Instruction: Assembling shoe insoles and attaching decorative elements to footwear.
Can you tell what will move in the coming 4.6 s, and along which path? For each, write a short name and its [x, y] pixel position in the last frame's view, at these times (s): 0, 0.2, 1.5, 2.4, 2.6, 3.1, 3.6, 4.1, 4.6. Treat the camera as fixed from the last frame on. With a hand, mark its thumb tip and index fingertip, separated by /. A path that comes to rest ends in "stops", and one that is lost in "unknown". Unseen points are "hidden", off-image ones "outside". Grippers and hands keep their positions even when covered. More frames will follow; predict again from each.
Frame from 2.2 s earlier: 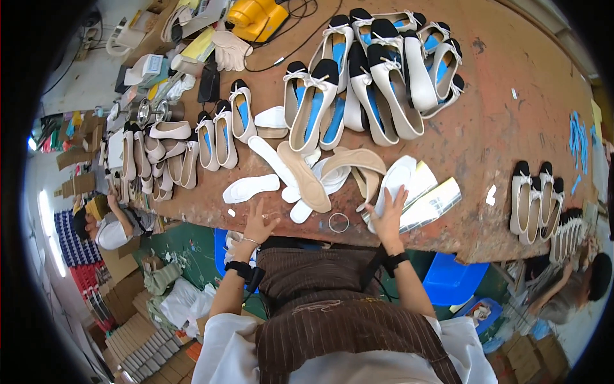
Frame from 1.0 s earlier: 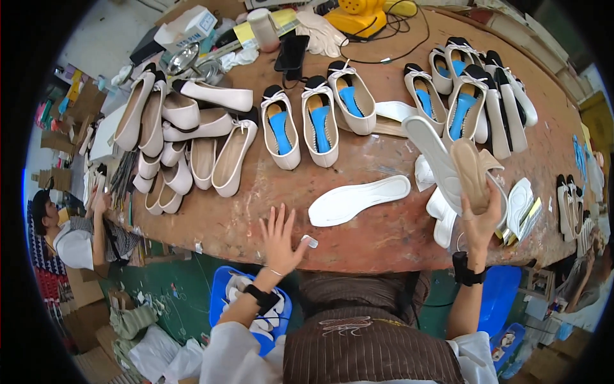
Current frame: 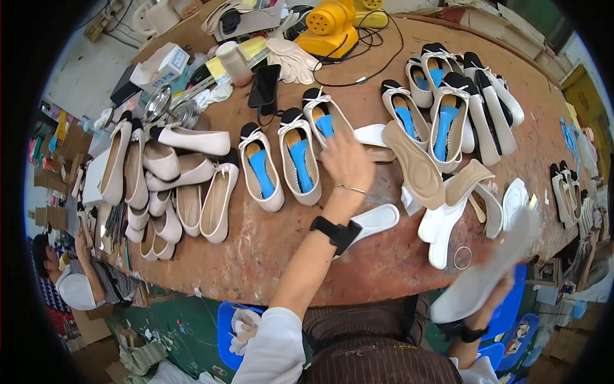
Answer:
cream flat shoe with black toe and bow: [325, 119] [330, 126] [339, 282] [340, 280] [352, 272] [372, 257] [376, 259] [362, 281] [235, 260]
beige insole with white underside: [485, 269] [419, 271] [354, 287] [353, 280] [355, 270] [368, 270] [368, 275] [356, 288] [306, 287]
beige insole with white underside: [369, 223] [369, 223] [369, 223] [369, 223] [369, 223] [369, 223] [369, 223] [369, 223] [361, 246]
left hand: [369, 149]/[347, 134] [352, 164]/[344, 160] [332, 312]/[276, 283] [298, 305]/[299, 297] [329, 310]/[324, 307] [362, 316]/[362, 297] [362, 312]/[364, 295] [341, 342]/[342, 333] [261, 260]/[250, 244]
right hand: [510, 258]/[501, 237] [447, 256]/[418, 241] [327, 302]/[319, 294] [341, 299]/[333, 289] [384, 250]/[386, 239] [371, 274]/[369, 253] [374, 271]/[379, 242] [395, 249]/[395, 240] [366, 236]/[373, 236]

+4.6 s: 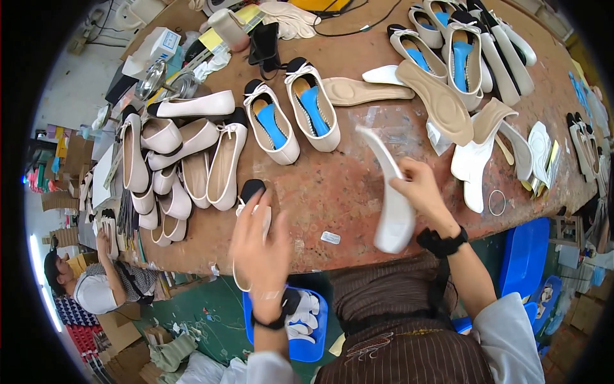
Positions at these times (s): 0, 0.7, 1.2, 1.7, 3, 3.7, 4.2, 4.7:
cream flat shoe with black toe and bow: [312, 106] [338, 230] [340, 229] [344, 230] [372, 207] [374, 205] [245, 217] [242, 230]
beige insole with white underside: [333, 247] [250, 247] [250, 247] [250, 247] [250, 247] [250, 247] hidden hidden
beige insole with white underside: [391, 192] [405, 219] [359, 231] [362, 227] [370, 214] [375, 223] [246, 234] [241, 245]
beige insole with white underside: [365, 92] [365, 92] [365, 92] [365, 92] [365, 92] [365, 92] [349, 87] [344, 73]
left hand: [279, 219]/[265, 201] [316, 266]/[314, 260] [346, 266]/[273, 246] [323, 257]/[310, 234] [388, 270]/[377, 246] [385, 271]/[379, 245] [272, 283]/[261, 282] [268, 283]/[256, 284]
right hand: [394, 182]/[401, 182] [401, 237]/[386, 226] [335, 254]/[325, 248] [326, 266]/[310, 259] [373, 215]/[372, 188] [372, 197]/[368, 177] [379, 96]/[374, 93] [367, 99]/[366, 81]

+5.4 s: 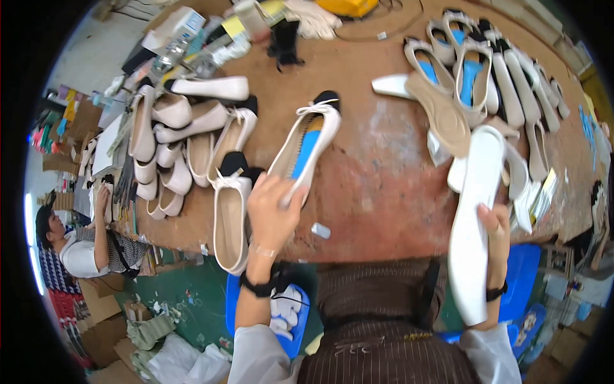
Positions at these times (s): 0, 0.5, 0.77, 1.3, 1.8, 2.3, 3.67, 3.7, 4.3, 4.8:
cream flat shoe with black toe and bow: [305, 149] [332, 236] [334, 230] [337, 231] [338, 233] [365, 214] [367, 202] [367, 203] [357, 211] [213, 203]
beige insole with white underside: [475, 223] [395, 205] [362, 228] [353, 233] [352, 234] [367, 209] [366, 215] [364, 216] [354, 223] [213, 217]
left hand: [300, 191]/[295, 187] [327, 261]/[303, 230] [333, 267]/[270, 233] [334, 275]/[270, 232] [306, 248]/[302, 236] [372, 272]/[363, 246] [373, 271]/[367, 244] [373, 271]/[367, 245] [362, 269]/[358, 256] [238, 254]/[225, 256]
right hand: [476, 199]/[469, 208] [403, 221]/[394, 195] [339, 251]/[328, 242] [325, 254]/[313, 244] [330, 257]/[316, 246] [372, 181]/[381, 159] [368, 206]/[369, 180] [368, 205]/[368, 179] [359, 207]/[349, 194] [428, 117]/[438, 89]

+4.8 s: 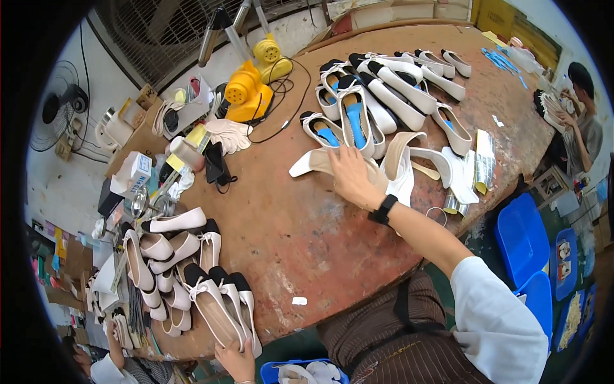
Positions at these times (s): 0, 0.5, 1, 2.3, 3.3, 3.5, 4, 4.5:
cream flat shoe with black toe and bow: [354, 115] [354, 115] [324, 185] [310, 276] [312, 280] [316, 281] [319, 278] [333, 260]
beige insole with white underside: [350, 167] [380, 235] [428, 212] [334, 282] [333, 276] [332, 275] [326, 273] [342, 278]
left hand: [248, 341]/[238, 347] [349, 192]/[336, 172] [276, 207]/[292, 198] [325, 314]/[259, 303] [299, 304]/[286, 292] [302, 321]/[297, 310] [298, 316]/[295, 317] [364, 313]/[351, 303]
right hand: [339, 175]/[334, 148] [373, 231]/[359, 227] [447, 182]/[418, 184] [318, 307]/[305, 300] [314, 309]/[305, 301] [312, 312]/[304, 304] [329, 291]/[320, 290] [350, 290]/[345, 280]

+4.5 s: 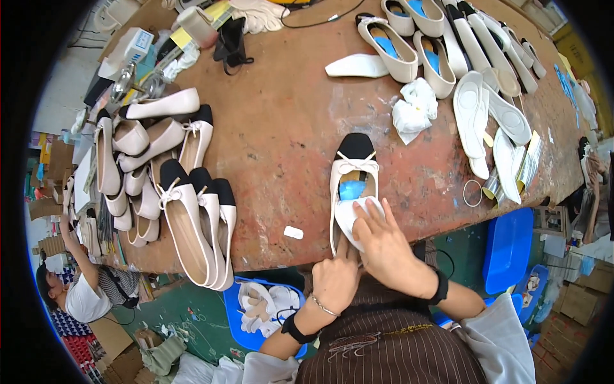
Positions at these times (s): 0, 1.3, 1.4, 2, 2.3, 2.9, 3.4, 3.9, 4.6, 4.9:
cream flat shoe with black toe and bow: [354, 197] [357, 193] [359, 193] [351, 198] [179, 196] [166, 208] [171, 220] stops
cream flat shoe with black toe and bow: [387, 46] [387, 46] [387, 46] [387, 46] [387, 46] [387, 46] [386, 39] [347, 199] [341, 201] [334, 206]
beige insole with white underside: [355, 221] [356, 211] [358, 210] [348, 211] [182, 208] [163, 219] [171, 234] stops
beige insole with white underside: [470, 113] [470, 113] [470, 113] [470, 113] [470, 113] [491, 122] [476, 234] [474, 210] [437, 222] [412, 212]
left hand: [363, 268]/[352, 251] [365, 263]/[355, 244] [365, 266]/[359, 244] [353, 263]/[348, 252] [222, 273]/[198, 257] [201, 233]/[189, 221] [408, 76]/[395, 63] [315, 266]/[306, 256] [339, 197]/[335, 197] [357, 197]/[352, 198]
right hand: [362, 241]/[360, 226] [356, 200]/[362, 167] [358, 191]/[363, 164] [352, 195]/[347, 179] [453, 139]/[458, 126] [490, 142]/[499, 113] [483, 216]/[474, 218] [507, 186]/[472, 180] [453, 199]/[434, 196] [430, 177]/[403, 172]

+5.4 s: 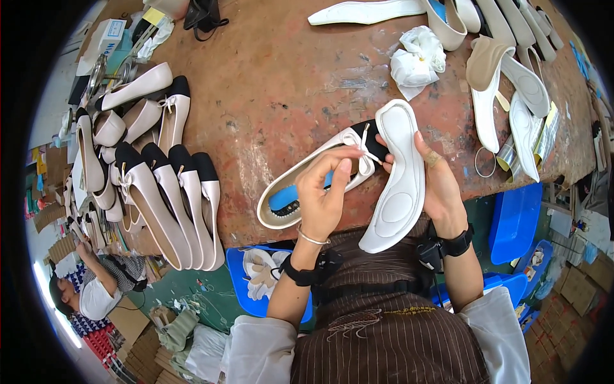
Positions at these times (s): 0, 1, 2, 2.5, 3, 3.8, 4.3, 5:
cream flat shoe with black toe and bow: [321, 178] [321, 178] [321, 178] [321, 178] [321, 178] [303, 185] [331, 172] [354, 189]
beige insole with white underside: [399, 178] [375, 162] [365, 159] [365, 161] [410, 140] [433, 74] stops
left hand: [344, 159]/[342, 178] [341, 143]/[350, 159] [325, 153]/[327, 172] [314, 160]/[318, 178] [333, 157]/[338, 177] [346, 154]/[341, 139] [342, 155]/[340, 136] [336, 199]/[328, 157]
right hand: [420, 132]/[390, 130] [366, 158]/[359, 127] [364, 159]/[359, 129] [369, 158]/[360, 129] [398, 130]/[397, 94] [371, 143]/[364, 144] [383, 145]/[380, 133] [388, 156]/[377, 148]

